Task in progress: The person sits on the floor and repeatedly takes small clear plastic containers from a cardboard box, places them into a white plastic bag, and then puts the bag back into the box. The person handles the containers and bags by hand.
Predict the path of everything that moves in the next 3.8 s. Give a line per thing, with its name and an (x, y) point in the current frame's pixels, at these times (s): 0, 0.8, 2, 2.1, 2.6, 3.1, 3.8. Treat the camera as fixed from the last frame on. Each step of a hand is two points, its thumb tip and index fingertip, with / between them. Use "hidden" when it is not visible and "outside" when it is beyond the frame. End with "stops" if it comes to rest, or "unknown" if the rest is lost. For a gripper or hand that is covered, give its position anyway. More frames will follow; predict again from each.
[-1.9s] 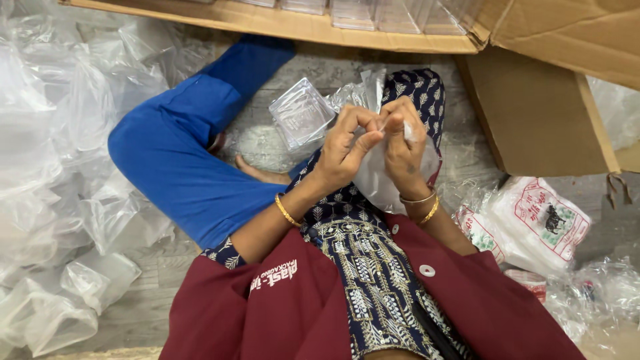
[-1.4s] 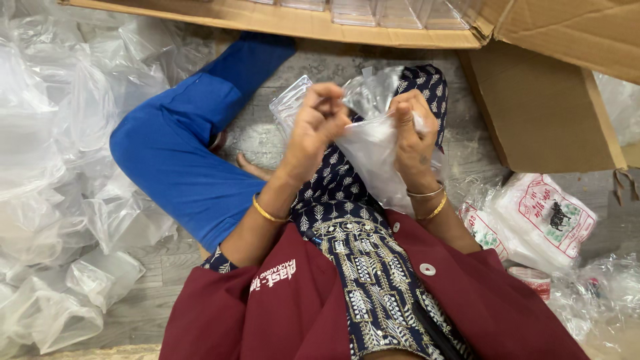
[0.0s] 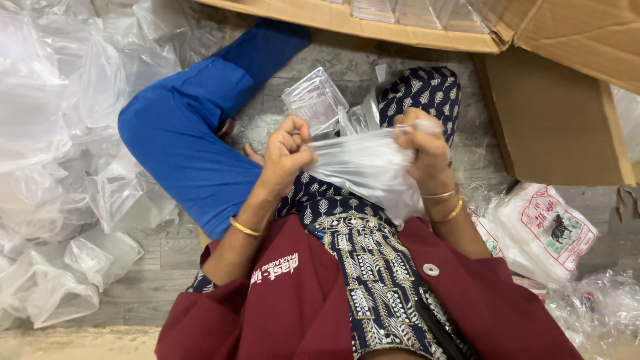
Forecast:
bunch of white plastic bags: (398, 185) (393, 161) (417, 148) (426, 152) (428, 164) (434, 165) (412, 163)
clear plastic container: (314, 99) (326, 108) hidden hidden hidden hidden hidden
clear plastic container: hidden hidden hidden hidden outside (350, 24) (315, 101)
thin translucent plastic bag: (355, 162) (365, 138) hidden hidden hidden hidden hidden
left hand: (313, 149)/(304, 134) (315, 110)/(308, 88) outside outside outside unknown
right hand: (403, 134)/(407, 137) (388, 118)/(385, 120) (437, 98)/(443, 101) (439, 102)/(439, 102) (451, 113)/(446, 122) (455, 117)/(453, 126) (404, 97)/(399, 115)

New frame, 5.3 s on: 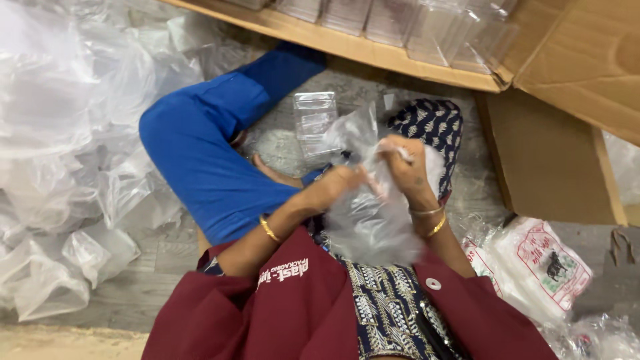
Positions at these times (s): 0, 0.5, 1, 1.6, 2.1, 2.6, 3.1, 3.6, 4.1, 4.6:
bunch of white plastic bags: (415, 172) (417, 166) (401, 175) (384, 183) (395, 185) (385, 177) (377, 179) (377, 183) (405, 194) (403, 181)
clear plastic container: (315, 112) (315, 112) (315, 112) (315, 112) (315, 112) (315, 112) (315, 112) (315, 112) (315, 112) (327, 134)
thin translucent plastic bag: (370, 215) (11, 55) hidden hidden hidden hidden hidden hidden hidden hidden
thin translucent plastic bag: hidden hidden hidden hidden hidden hidden hidden hidden (347, 189) (336, 162)
left hand: (363, 169)/(375, 174) outside (81, 24)/(67, 9) (388, 148)/(385, 139) (390, 170)/(390, 141) (371, 138)/(376, 139) (372, 135)/(371, 139) (368, 145)/(365, 152) (311, 163)/(302, 148) (304, 133)/(303, 135)
right hand: (381, 141)/(380, 158) (436, 131)/(442, 116) (414, 126)/(422, 132) (417, 127)/(398, 139) (421, 116)/(400, 129) (412, 122)/(395, 134) (385, 138)/(383, 144) (396, 132)/(387, 142) (376, 160)/(386, 165) (360, 124)/(348, 129)

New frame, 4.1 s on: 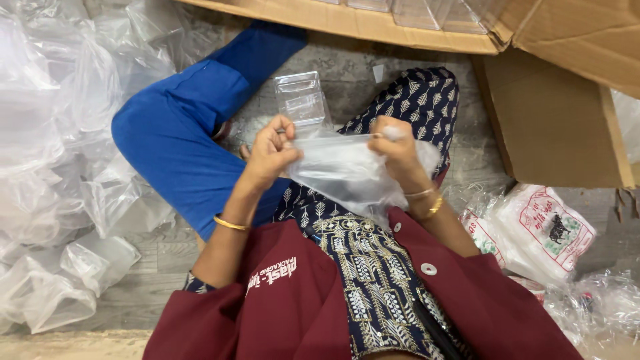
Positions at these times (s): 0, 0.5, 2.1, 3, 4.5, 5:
bunch of white plastic bags: (400, 170) (397, 155) (390, 154) (386, 165) (438, 189) (453, 164)
clear plastic container: (299, 94) (314, 115) hidden hidden hidden hidden
clear plastic container: hidden hidden (306, 116) (306, 116) (405, 154) (412, 196)
thin translucent plastic bag: (340, 170) (327, 142) hidden hidden hidden hidden
left hand: (301, 147)/(290, 131) (290, 115)/(290, 117) (104, 57)/(76, 36) (384, 146)/(379, 135) (375, 129)/(374, 135) (402, 158)/(406, 164)
right hand: (368, 137)/(378, 141) (349, 100)/(336, 105) (397, 102)/(406, 106) (392, 101)/(380, 118) (436, 134)/(436, 143) (423, 112)/(426, 113)

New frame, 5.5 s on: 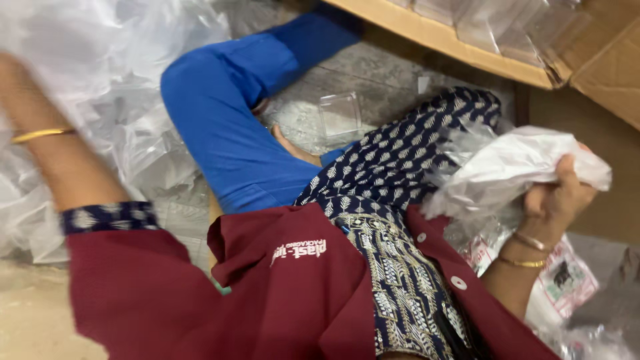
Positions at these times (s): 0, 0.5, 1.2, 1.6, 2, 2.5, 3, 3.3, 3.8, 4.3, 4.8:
bunch of white plastic bags: (510, 168) (422, 166) (412, 179) (399, 170) (402, 178) (395, 176) (386, 177) (402, 186) (410, 158) (427, 172) (434, 174)
clear plastic container: (340, 116) (340, 116) (340, 116) (340, 116) (340, 116) (340, 116) (340, 116) (340, 116) (341, 116) (412, 122) (438, 132)
thin translucent plastic bag: hidden hidden hidden hidden hidden hidden hidden (373, 173) (348, 126) (420, 150) (450, 131)
right hand: (559, 156)/(577, 147) (454, 122)/(455, 128) (437, 124)/(420, 136) (419, 128)/(419, 134) (424, 125)/(419, 136) (426, 121)/(408, 126) (425, 127)/(414, 146) (413, 153)/(422, 163) (365, 109)/(363, 102) (437, 138)/(440, 129) (458, 148)/(463, 141)

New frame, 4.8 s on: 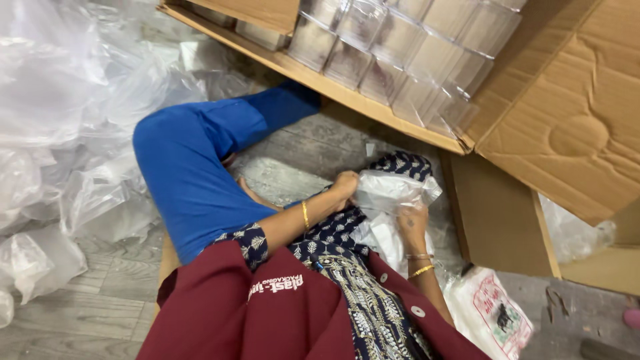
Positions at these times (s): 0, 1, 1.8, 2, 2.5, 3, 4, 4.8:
bunch of white plastic bags: (385, 228) (415, 206) (392, 216) (388, 208) (386, 211) (373, 219) (369, 240) (385, 252)
clear plastic container: (385, 190) (206, 86) hidden hidden hidden hidden hidden hidden
clear plastic container: hidden hidden (315, 2) (315, 2) (316, 5) (285, 176) (291, 171) (373, 220)
thin translucent plastic bag: (395, 190) (197, 77) hidden hidden hidden hidden hidden hidden
thin translucent plastic bag: hidden hidden hidden hidden hidden hidden (317, 230) (383, 235)
left hand: (357, 180)/(364, 182) (182, 63)/(187, 53) unknown
right hand: (402, 204)/(406, 198) (440, 186)/(447, 164) (412, 185)/(412, 189) (400, 185)/(400, 186) (397, 185)/(399, 187) (394, 179)/(391, 188) (340, 203)/(346, 205) (401, 206)/(400, 205)

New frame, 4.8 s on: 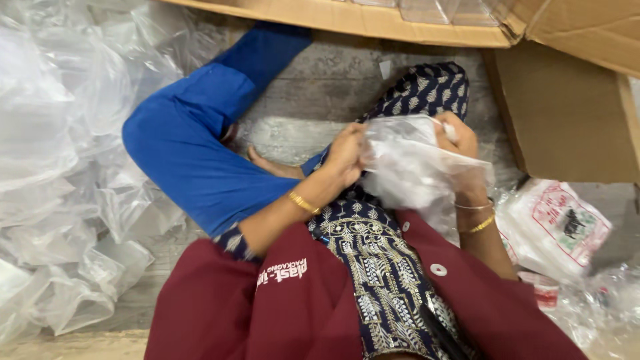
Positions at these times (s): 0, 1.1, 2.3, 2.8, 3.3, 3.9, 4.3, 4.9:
bunch of white plastic bags: (420, 180) (424, 161) (433, 145) (410, 149) (414, 158) (407, 158) (400, 155) (392, 161)
clear plastic container: (400, 150) (356, 152) hidden hidden hidden hidden hidden hidden
clear plastic container: hidden hidden hidden hidden outside (351, 66) (321, 116) (321, 116)
thin translucent plastic bag: (415, 162) (352, 140) hidden hidden hidden hidden hidden hidden
left hand: (362, 133)/(363, 127) (328, 106)/(331, 105) (14, 110)/outside (104, 45)/(60, 16) (233, 4)/outside (329, 102)/(324, 50) (359, 123)/(351, 95) (383, 122)/(376, 108)
right hand: (431, 126)/(431, 124) (366, 171)/(373, 94) (464, 108)/(472, 101) (427, 105)/(430, 105) (421, 121)/(426, 122) (417, 119)/(417, 113) (396, 111)/(404, 113) (394, 114)/(391, 117)

